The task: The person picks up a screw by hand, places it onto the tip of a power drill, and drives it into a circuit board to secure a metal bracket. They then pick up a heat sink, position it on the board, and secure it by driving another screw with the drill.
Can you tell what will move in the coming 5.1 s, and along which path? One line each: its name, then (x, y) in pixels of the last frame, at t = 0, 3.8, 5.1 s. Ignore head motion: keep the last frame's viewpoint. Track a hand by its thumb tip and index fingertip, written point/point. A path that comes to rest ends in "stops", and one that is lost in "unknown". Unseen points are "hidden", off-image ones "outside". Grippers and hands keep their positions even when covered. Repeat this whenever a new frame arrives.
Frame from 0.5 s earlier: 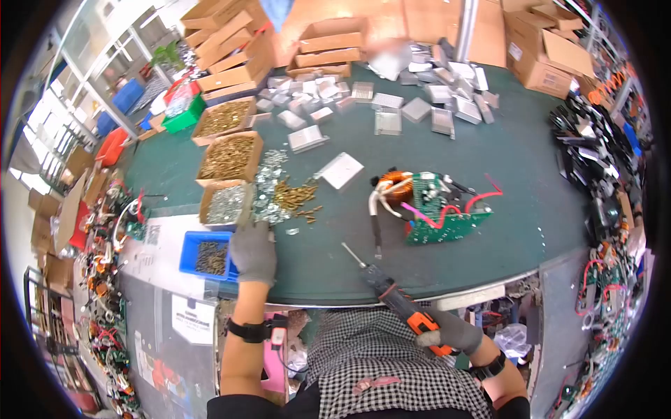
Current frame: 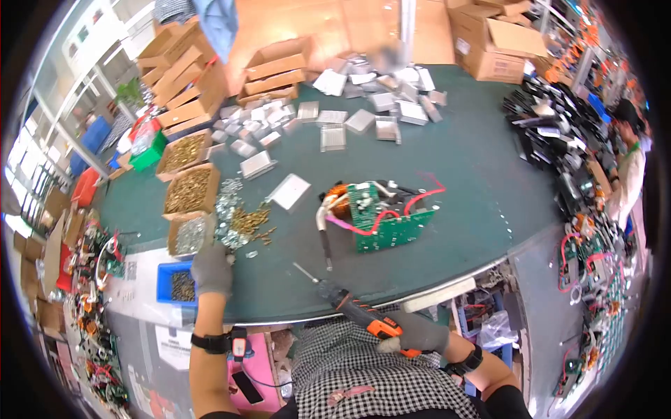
orange and black power drill: (367, 317) (395, 329) (397, 294)
left hand: (231, 257)/(226, 255) (265, 256)/(265, 249) (268, 211)/(294, 203)
right hand: (376, 350)/(383, 332) (395, 381)/(396, 339) (412, 361)/(412, 303)

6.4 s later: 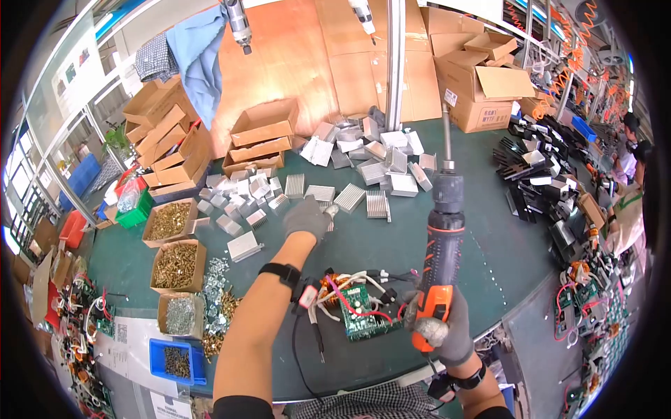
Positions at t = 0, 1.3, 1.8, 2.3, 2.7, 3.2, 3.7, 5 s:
orange and black power drill: (441, 257) (483, 295) (485, 292) (485, 295) (489, 299) (492, 299) (467, 294) (436, 381)
green circuit board with red wires: (369, 311) (365, 320) (367, 314) (367, 314) (367, 314) (367, 314) (374, 320) (392, 319)
finned aluminum heat sink: (326, 219) (394, 246) (398, 249) (391, 188) (414, 239) (409, 294) (410, 303) hidden
small screw: (445, 107) hidden hidden (570, 172) (576, 184) (574, 198) (529, 192) (421, 308)
left hand: (334, 209)/(311, 207) (383, 308)/(392, 298) (391, 255)/(378, 238) (390, 193)/(382, 173) (412, 240)/(403, 222) (401, 299)/(402, 281) (415, 295)/(413, 284) (412, 324)/(408, 278)
right hand: (410, 326)/(421, 288) (442, 339)/(435, 312) (441, 348)/(443, 299) (433, 346)/(435, 309) (441, 343)/(435, 321) (454, 337)/(456, 299) (433, 328)/(441, 305) (444, 418)/(438, 399)

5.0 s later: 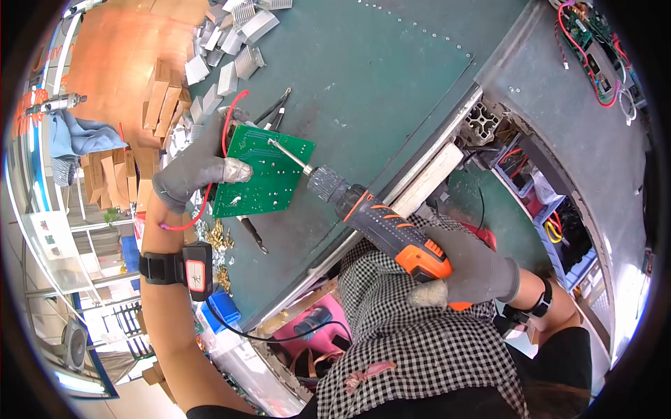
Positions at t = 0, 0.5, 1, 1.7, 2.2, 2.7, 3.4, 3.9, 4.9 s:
orange and black power drill: (386, 230) (382, 229) (382, 228) (379, 225) (379, 230) (386, 224) (259, 77) (288, 85) (342, 227)
green circuit board with red wires: (262, 173) (262, 174) (263, 172) (259, 173) (261, 174) (265, 171) (257, 173) (254, 177) (202, 194)
finned aluminum heat sink: hidden hidden hidden (236, 127) (235, 127) (239, 123) (211, 134) (201, 138) (94, 188)
left hand: (247, 174)/(248, 117) (251, 173)/(249, 117) (248, 172)/(246, 106) (223, 137)/(234, 125) (224, 130)/(238, 121) (217, 139)/(232, 118) (246, 174)/(224, 114) (235, 151)/(236, 118) (152, 168)/(175, 146)
right hand: (409, 304)/(416, 256) (399, 301)/(408, 256) (401, 296)/(410, 257) (399, 297)/(407, 254) (398, 300)/(405, 257) (406, 299)/(410, 250) (244, 147)/(267, 98) (277, 170)/(299, 112) (370, 336)/(373, 243)

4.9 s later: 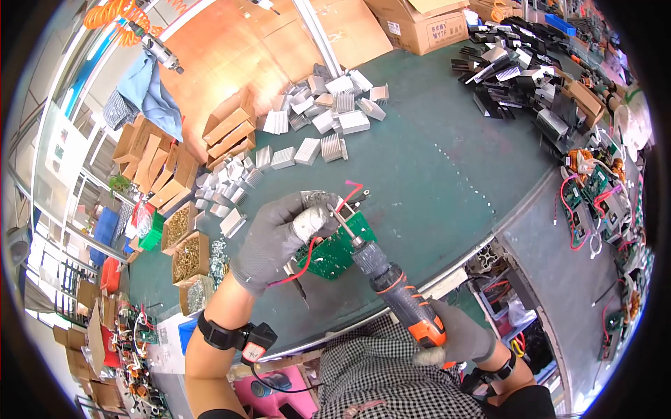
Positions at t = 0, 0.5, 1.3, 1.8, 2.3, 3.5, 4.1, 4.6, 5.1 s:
orange and black power drill: (404, 299) (402, 302) (439, 295) (434, 309) (416, 310) (412, 306) (415, 305) (427, 304) (427, 303)
green circuit board with red wires: (333, 249) (333, 249) (333, 249) (352, 239) (367, 241) (357, 243) (352, 242) (348, 243) (342, 242)
finned aluminum heat sink: (342, 211) (342, 211) (342, 211) (369, 205) (404, 207) (385, 208) (373, 206) (365, 206) (352, 205)
small screw: (329, 206) (323, 215) (373, 190) (375, 220) (358, 231) (358, 227) (358, 225) (367, 224) (364, 224)
left hand: (329, 213)/(333, 205) (309, 197)/(321, 206) (309, 189)/(303, 191) (331, 204)/(330, 205) (345, 201)/(341, 210) (342, 202)/(343, 193) (340, 203)/(345, 192) (343, 199)/(343, 192) (340, 195)/(341, 190)
right hand: (410, 366)/(413, 314) (410, 369)/(414, 315) (454, 353)/(439, 320) (443, 361)/(437, 322) (429, 358)/(427, 332) (427, 355)/(422, 328) (430, 355)/(425, 328) (446, 346)/(436, 336) (444, 349)/(436, 331)

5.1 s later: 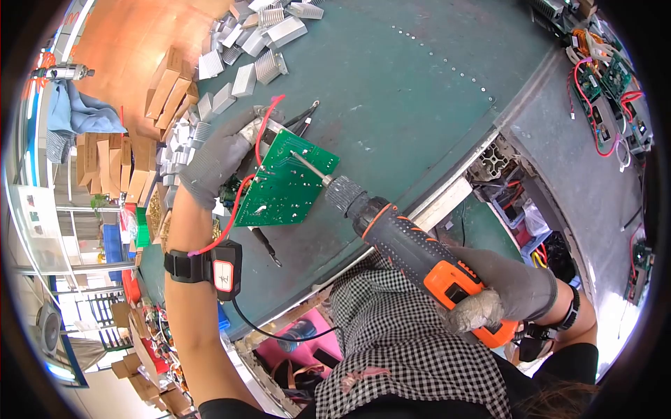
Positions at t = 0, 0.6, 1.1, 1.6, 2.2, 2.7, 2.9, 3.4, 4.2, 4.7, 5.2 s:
orange and black power drill: (414, 251) (407, 246) (414, 247) (402, 256) (379, 251) (360, 281) (341, 290) (351, 314) (375, 303) (371, 308) (372, 296)
green circuit board with red wires: (283, 181) (285, 179) (284, 179) (283, 178) (261, 165) stops
finned aluminum heat sink: (267, 131) (266, 128) (266, 130) (269, 131) (239, 132) stops
left hand: (264, 121)/(271, 113) (264, 122)/(275, 111) (268, 128)/(279, 115) (257, 132)/(276, 116) (198, 120)/(208, 100) (183, 288)/(180, 283) (190, 283)/(186, 278) (172, 275)/(172, 276) (247, 244)/(240, 230) (242, 243)/(238, 235) (237, 232)/(218, 226)
right hand: (442, 331)/(435, 287) (425, 331)/(432, 278) (453, 306)/(412, 243) (415, 331)/(405, 239) (393, 315)/(389, 226) (378, 345)/(377, 257) (359, 352)/(357, 272) (367, 374)/(360, 294) (406, 365)/(384, 283) (401, 367)/(373, 294) (397, 358)/(381, 280)

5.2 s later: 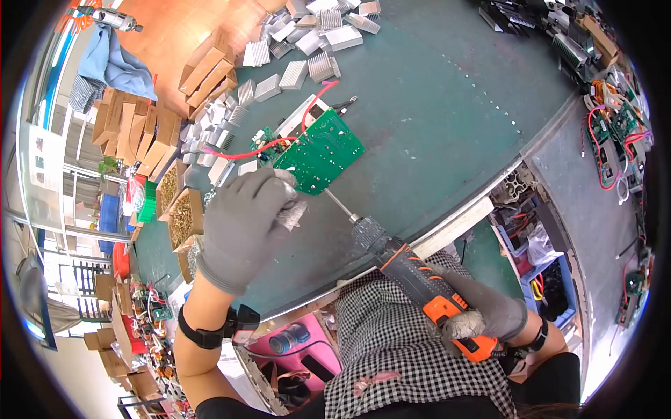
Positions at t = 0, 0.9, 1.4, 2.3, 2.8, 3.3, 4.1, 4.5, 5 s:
orange and black power drill: (419, 283) (413, 294) (412, 297) (390, 251) (386, 251) (392, 250) (406, 225) (417, 220) (459, 170)
small screw: hidden (309, 204) (303, 215) (308, 155) (307, 154) (308, 156) hidden hidden hidden
left hand: (296, 207)/(282, 195) (284, 187)/(302, 195) (300, 203)/(302, 212) (298, 170)/(292, 124) (296, 164)/(294, 120) (301, 172)/(292, 121) (301, 170)/(293, 110) (298, 171)/(291, 115) (310, 162)/(292, 112)
right hand: (447, 336)/(421, 272) (440, 361)/(419, 283) (432, 366)/(422, 278) (402, 308)/(398, 238) (389, 305)/(388, 237) (404, 313)/(400, 243) (419, 298)/(421, 215) (425, 287)/(422, 214) (455, 201)/(453, 161)

